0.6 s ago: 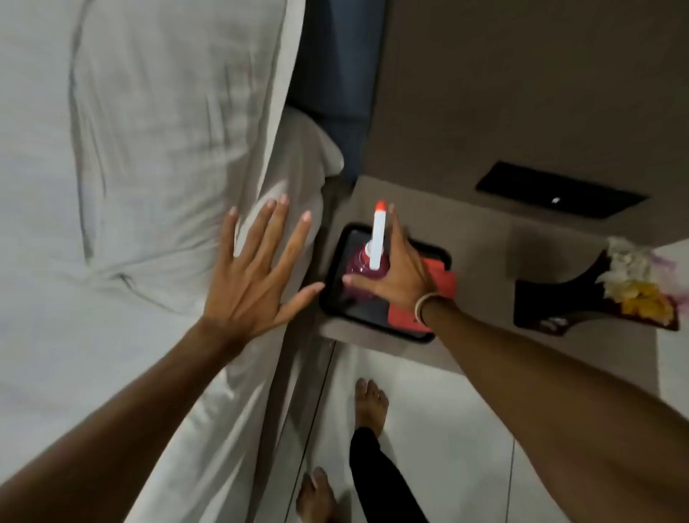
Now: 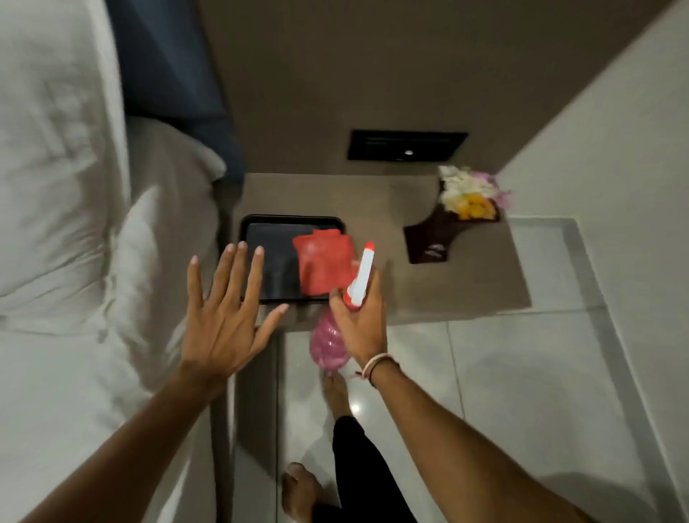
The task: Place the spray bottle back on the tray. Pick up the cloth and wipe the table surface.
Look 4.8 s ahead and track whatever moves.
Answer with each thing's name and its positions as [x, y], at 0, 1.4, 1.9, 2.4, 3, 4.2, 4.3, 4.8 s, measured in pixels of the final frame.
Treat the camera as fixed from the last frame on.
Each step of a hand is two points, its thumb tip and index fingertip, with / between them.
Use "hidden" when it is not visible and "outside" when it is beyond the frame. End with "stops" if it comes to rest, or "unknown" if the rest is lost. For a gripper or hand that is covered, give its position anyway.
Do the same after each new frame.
pink spray bottle with white and red nozzle: [340, 319] [240, 249] [258, 219] stops
red cloth: [324, 262] [324, 262] [324, 262] [328, 260] [364, 272] [477, 292] [482, 283] [458, 239]
left hand: [278, 302]/[250, 249] [201, 306]/[159, 261] [224, 308]/[185, 277] [314, 276]/[302, 271] [349, 272]/[348, 258] [501, 194]/[499, 168] [501, 184]/[496, 160] [495, 192]/[493, 164]
right hand: [330, 293]/[353, 258] [230, 220]/[233, 193] [266, 255]/[281, 201] [343, 263]/[353, 255] [381, 257]/[360, 257] [493, 285]/[483, 276] [493, 274]/[495, 270] [442, 232]/[468, 239]

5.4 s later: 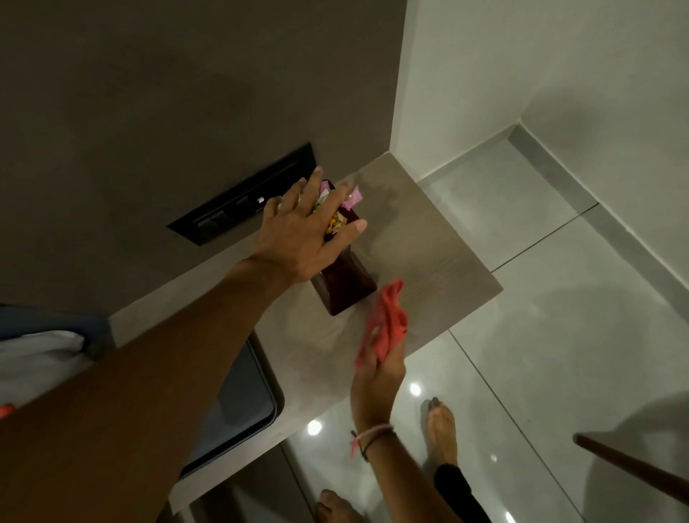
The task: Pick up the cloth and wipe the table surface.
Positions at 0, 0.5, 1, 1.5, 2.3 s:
red cloth: [385, 321] [365, 297] [409, 309] [325, 349] [230, 394]
left hand: [358, 224]/[346, 182] [356, 222]/[343, 183] [359, 226]/[346, 183] [375, 245]/[359, 200] [220, 398]/[217, 381]
right hand: [374, 329]/[386, 302] [342, 317]/[358, 301] [398, 306]/[425, 285] [318, 380]/[304, 338] [242, 370]/[238, 354]

